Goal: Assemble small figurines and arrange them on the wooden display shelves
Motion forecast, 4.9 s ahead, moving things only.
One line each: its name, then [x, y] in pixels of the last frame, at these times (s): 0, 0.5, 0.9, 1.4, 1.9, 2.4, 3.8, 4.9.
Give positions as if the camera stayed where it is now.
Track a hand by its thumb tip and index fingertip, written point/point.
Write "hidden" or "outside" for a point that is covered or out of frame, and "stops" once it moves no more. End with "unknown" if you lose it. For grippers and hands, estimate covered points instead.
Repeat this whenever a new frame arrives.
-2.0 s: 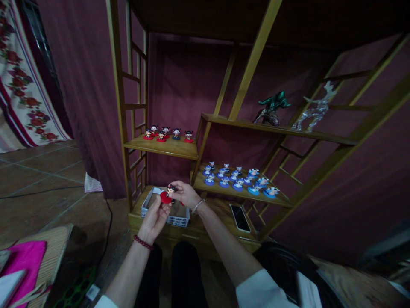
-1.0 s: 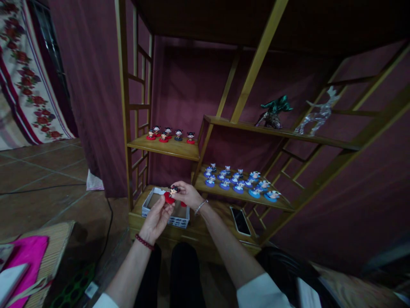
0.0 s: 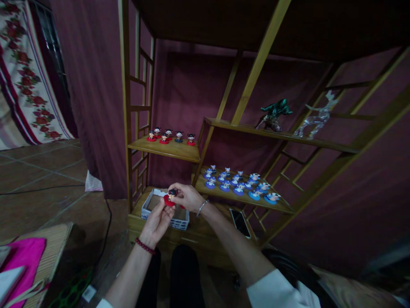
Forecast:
black-hatted figurine on red base: [170, 198] [170, 199] [169, 198] [170, 198] [169, 197] [170, 196] [172, 193] [167, 177]
left hand: [165, 199]/[170, 198] [164, 200]/[169, 199] [164, 201]/[167, 198] [166, 201]/[167, 198] [166, 201]/[166, 197] [167, 200]/[166, 196] [168, 196]/[170, 192] [165, 183]/[165, 177]
right hand: [171, 200]/[168, 193] [171, 200]/[167, 194] [170, 200]/[167, 195] [171, 199]/[168, 195] [171, 197]/[168, 194] [172, 196]/[169, 193] [171, 195]/[170, 191] [165, 186]/[165, 179]

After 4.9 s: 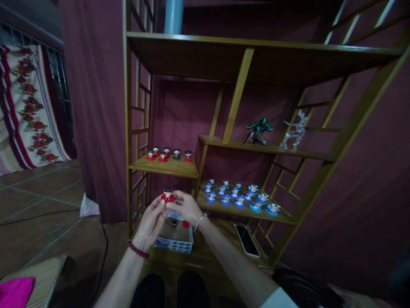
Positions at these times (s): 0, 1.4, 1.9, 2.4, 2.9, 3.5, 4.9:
black-hatted figurine on red base: [168, 196] [174, 165] [176, 161] [175, 159] stops
left hand: [165, 202]/[166, 196] [166, 173]/[171, 166] [168, 170]/[173, 164] [175, 169]/[175, 165] [176, 167]/[175, 163] stops
right hand: [166, 205]/[166, 197] [171, 172]/[172, 166] [174, 169]/[175, 162] [175, 167]/[175, 163] [175, 165]/[175, 161] [175, 163]/[176, 161] [178, 162]/[178, 161]

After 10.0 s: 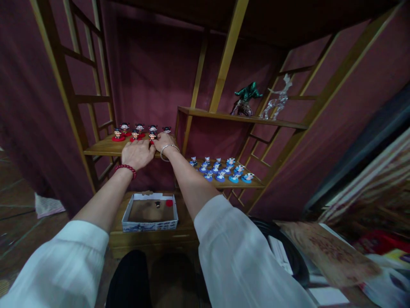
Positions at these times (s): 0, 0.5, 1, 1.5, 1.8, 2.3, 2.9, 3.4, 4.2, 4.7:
left hand: [155, 146]/[149, 147] [155, 147]/[149, 147] [156, 147]/[149, 148] [155, 147]/[149, 148] [155, 147]/[148, 148] [155, 147]/[149, 149] [154, 146]/[150, 149] [154, 148]/[151, 148] [151, 196]/[152, 180] [152, 224]/[154, 223]
right hand: [155, 142]/[156, 142] [154, 141]/[156, 140] [153, 141]/[156, 142] [154, 141]/[156, 142] [153, 141]/[156, 142] [154, 141]/[156, 140] [155, 142]/[155, 138] [160, 138]/[158, 137] [149, 185]/[141, 175] [158, 218]/[158, 221]

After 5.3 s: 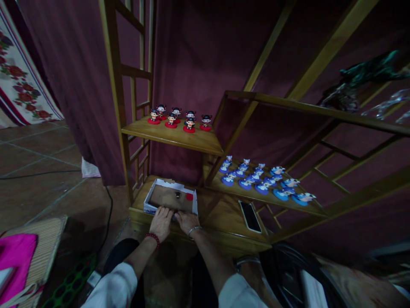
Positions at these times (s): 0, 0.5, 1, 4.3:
left hand: [169, 221]/[175, 213] [173, 206]/[174, 203] [173, 207]/[172, 209] [169, 213]/[167, 213]
right hand: [176, 214]/[178, 217] [180, 208]/[180, 209] [182, 203]/[185, 196] [182, 217]/[177, 214]

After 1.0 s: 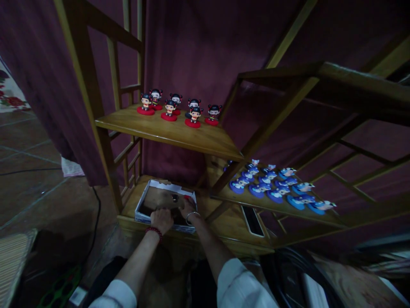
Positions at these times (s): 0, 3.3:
left hand: [170, 216]/[168, 217] [166, 227]/[163, 226]
right hand: [179, 209]/[182, 200] [181, 230]/[174, 225]

